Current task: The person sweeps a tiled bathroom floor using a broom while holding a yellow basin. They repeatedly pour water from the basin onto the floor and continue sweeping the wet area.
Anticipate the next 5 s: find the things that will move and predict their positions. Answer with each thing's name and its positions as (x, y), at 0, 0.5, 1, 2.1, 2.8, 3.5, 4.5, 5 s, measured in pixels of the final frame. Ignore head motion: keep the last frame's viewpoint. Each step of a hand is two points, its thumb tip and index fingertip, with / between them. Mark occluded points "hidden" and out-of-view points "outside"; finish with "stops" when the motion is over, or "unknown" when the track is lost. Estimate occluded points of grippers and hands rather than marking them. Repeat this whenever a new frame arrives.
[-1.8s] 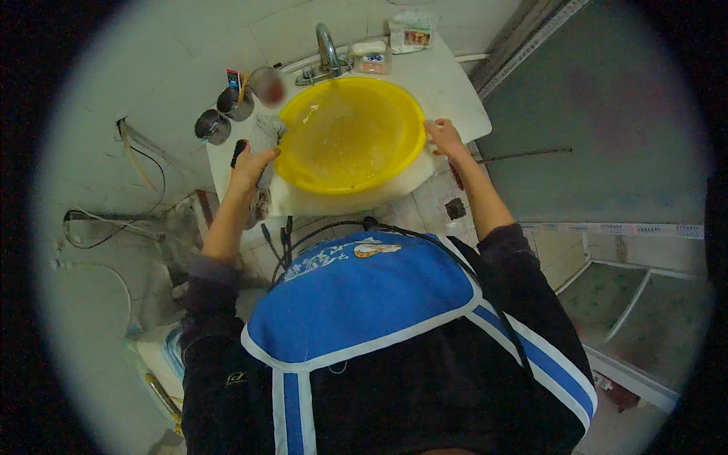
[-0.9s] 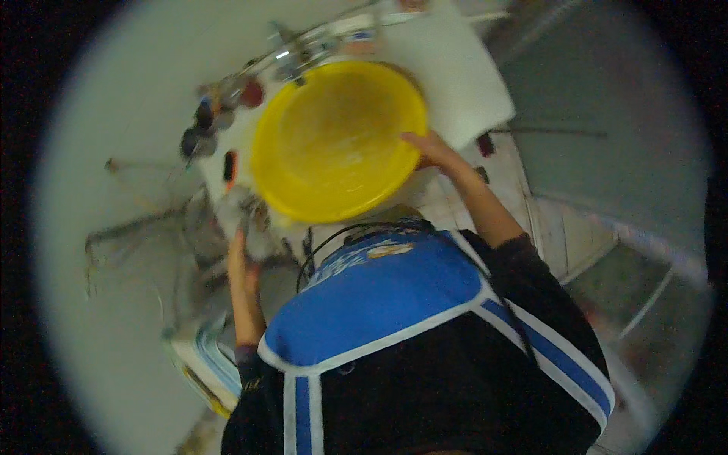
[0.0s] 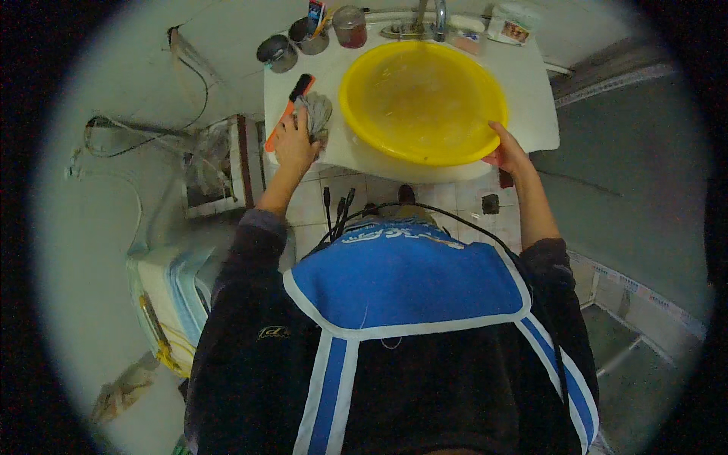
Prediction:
yellow plastic basin: (423, 104) (421, 108) (430, 115) (461, 186) (405, 210) (417, 206) (457, 121) (445, 134)
broom with red bristles: (560, 177) (560, 177) (560, 177) (560, 177) (527, 158) (488, 129) (497, 153) (481, 135)
light grey cloth: (315, 115) (282, 72) stops
left hand: (317, 141)/(300, 109) (368, 152)/(384, 177) (401, 174)/(392, 160) (452, 276)/(437, 258) (406, 288)/(391, 271) (419, 262)/(405, 251) (452, 151)/(449, 146) (438, 173)/(430, 165)
right hand: (492, 122)/(481, 130) (475, 130)/(465, 137) (467, 140)/(463, 134) (590, 204)/(590, 193) (551, 180)/(553, 169) (499, 158)/(498, 159) (509, 184)/(510, 177) (484, 154)/(486, 157)

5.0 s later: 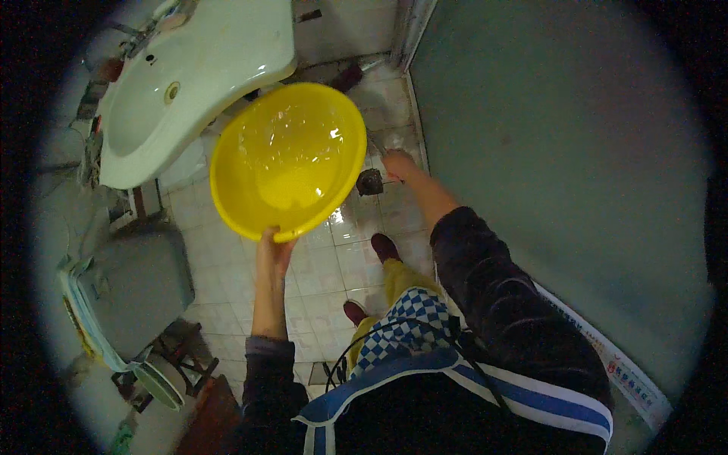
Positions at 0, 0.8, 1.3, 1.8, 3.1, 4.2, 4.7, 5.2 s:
yellow plastic basin: (289, 162) (281, 286) (273, 286) (274, 288) (273, 300) (273, 288) (274, 304) (271, 314)
broom with red bristles: (373, 136) (373, 113) (373, 175) (372, 108) (378, 168) (380, 142) (391, 214) (384, 123)
left hand: (277, 226)/(276, 211) (280, 353)/(276, 336) (280, 355)/(275, 337) (278, 356)/(274, 340) (281, 361)/(278, 347) (280, 355)/(275, 339) (283, 366)/(279, 352) (284, 375)/(280, 360)
right hand: (382, 163)/(388, 165) (389, 147)/(394, 160) (411, 216)/(410, 223) (388, 131)/(389, 142) (413, 204)/(408, 215) (397, 175)/(396, 189) (430, 244)/(422, 250) (405, 148)/(408, 158)

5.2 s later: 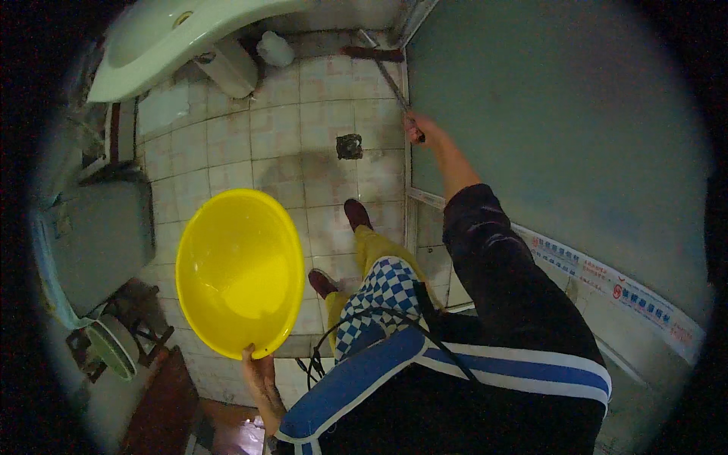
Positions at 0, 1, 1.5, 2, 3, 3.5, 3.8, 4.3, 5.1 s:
yellow plastic basin: (240, 274) (236, 262) (232, 267) (221, 295) (215, 287) (220, 288) (220, 288) (225, 284) (224, 291)
broom with red bristles: (391, 85) (376, 149) (352, 189) (280, 128) (341, 79) (276, 70) (272, 65) (320, 97) (270, 70)
left hand: (251, 345)/(246, 329) (246, 340)/(240, 320) (246, 343)/(239, 326) (244, 366)/(239, 348) (238, 363)/(235, 345) (238, 363)/(236, 346) (237, 363)/(235, 344) (238, 360)/(236, 341) (241, 363)/(240, 347)
right hand: (406, 115)/(408, 125) (416, 193)/(408, 204) (369, 232)/(371, 249) (345, 162)/(349, 159) (388, 116)/(402, 136) (290, 86)/(296, 102) (291, 84)/(298, 101) (348, 150)/(357, 157) (294, 110)/(303, 114)

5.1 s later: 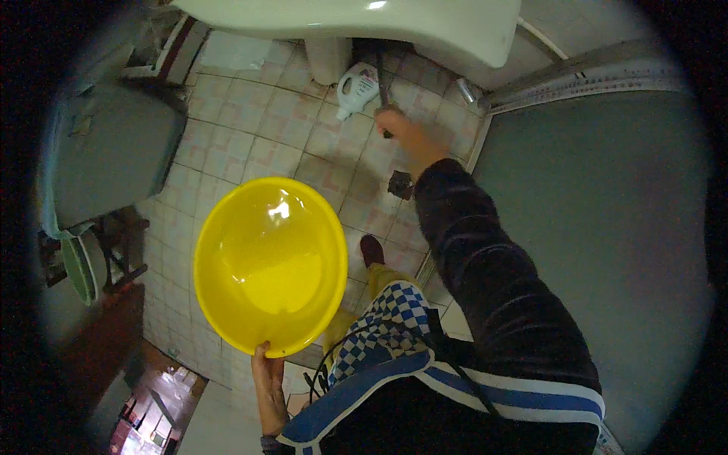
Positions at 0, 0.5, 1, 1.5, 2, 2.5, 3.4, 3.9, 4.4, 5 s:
yellow plastic basin: (271, 267) (271, 270) (279, 268) (274, 277) (280, 259) (346, 160) (282, 229) (240, 271) (226, 280) (212, 237)
broom with red bristles: (381, 82) (402, 103) (431, 123) (434, 126) (432, 126) (450, 189) (401, 91) (422, 139) (415, 142) (411, 128)
left hand: (268, 345)/(264, 328) (267, 346)/(261, 329) (268, 344)/(265, 327) (269, 347)/(265, 329) (273, 328)/(268, 311) (317, 208)/(320, 198) (265, 297)/(263, 279) (245, 342)/(241, 327) (227, 349)/(228, 334) (210, 309)/(215, 301)
right hand: (386, 127)/(392, 135) (406, 141)/(410, 146) (439, 178)/(443, 178) (459, 170)/(462, 187) (442, 176)/(446, 187) (465, 255)/(464, 260) (416, 123)/(424, 139) (432, 200)/(436, 197) (436, 195)/(438, 217) (428, 186)/(427, 203)

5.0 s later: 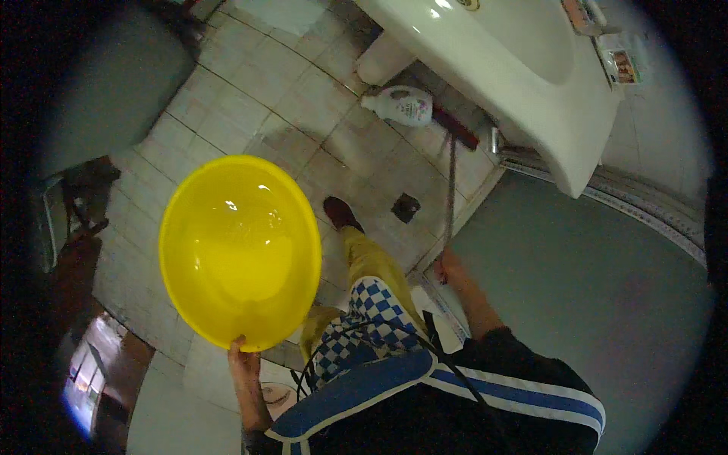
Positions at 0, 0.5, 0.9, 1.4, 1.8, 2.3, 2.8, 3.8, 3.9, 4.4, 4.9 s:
yellow plastic basin: (240, 253) (244, 232) (243, 261) (247, 254) (256, 245) (253, 242) (278, 233) (247, 259) (245, 268) (243, 317) (237, 278)
broom with red bristles: (450, 188) (436, 241) (436, 241) (436, 241) (436, 241) (436, 241) (436, 241) (418, 144) (407, 143) (365, 186) (356, 83)
white detergent bottle: (400, 106) (400, 106) (401, 113) (403, 125) (429, 152) (454, 139) (468, 138) stops
left hand: (242, 339)/(239, 324) (234, 311)/(239, 300) (236, 335)/(241, 328) (242, 331)/(244, 325) (245, 318)/(251, 309) (246, 308)/(248, 305) (267, 309)/(270, 301) (251, 348)/(246, 331) (253, 352)/(247, 335) (256, 384)/(252, 366) (246, 355)/(242, 334)
right hand: (448, 246)/(443, 261) (429, 181)/(428, 175) (389, 94)/(382, 86) (388, 112)/(383, 108) (450, 154)/(444, 148) (466, 150)/(467, 148) (449, 262)/(445, 268) (392, 179)/(396, 180) (383, 184)/(387, 183) (364, 238)/(368, 229) (367, 124)/(371, 124)

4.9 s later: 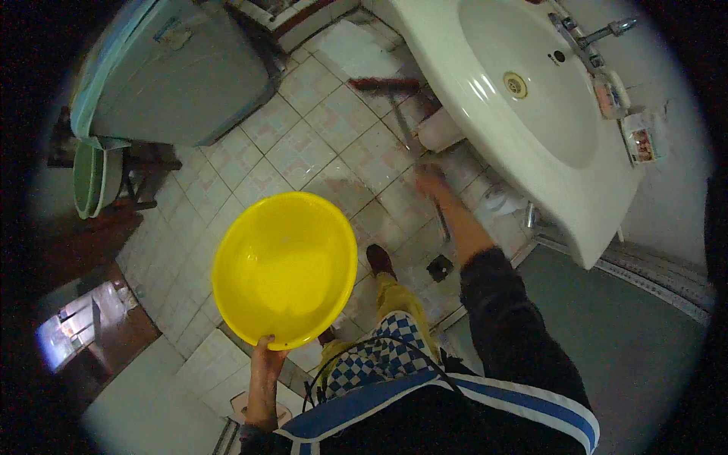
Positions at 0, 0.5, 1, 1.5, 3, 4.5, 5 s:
yellow plastic basin: (284, 271) (297, 231) (226, 216) (198, 205) (309, 19) outside outside
broom with red bristles: (409, 139) (391, 195) (331, 108) (343, 189) (356, 134) (375, 121) (346, 116)
left hand: (272, 336)/(272, 321) (270, 303)/(272, 287) (197, 279)/(209, 266) (165, 255)/(176, 245) (299, 37)/(302, 36) outside outside
right hand: (414, 173)/(418, 175) (398, 245)/(404, 233) (349, 147)/(357, 140) (344, 246)/(353, 238) (333, 184)/(346, 184) (356, 161)/(366, 162) (324, 162)/(331, 169)

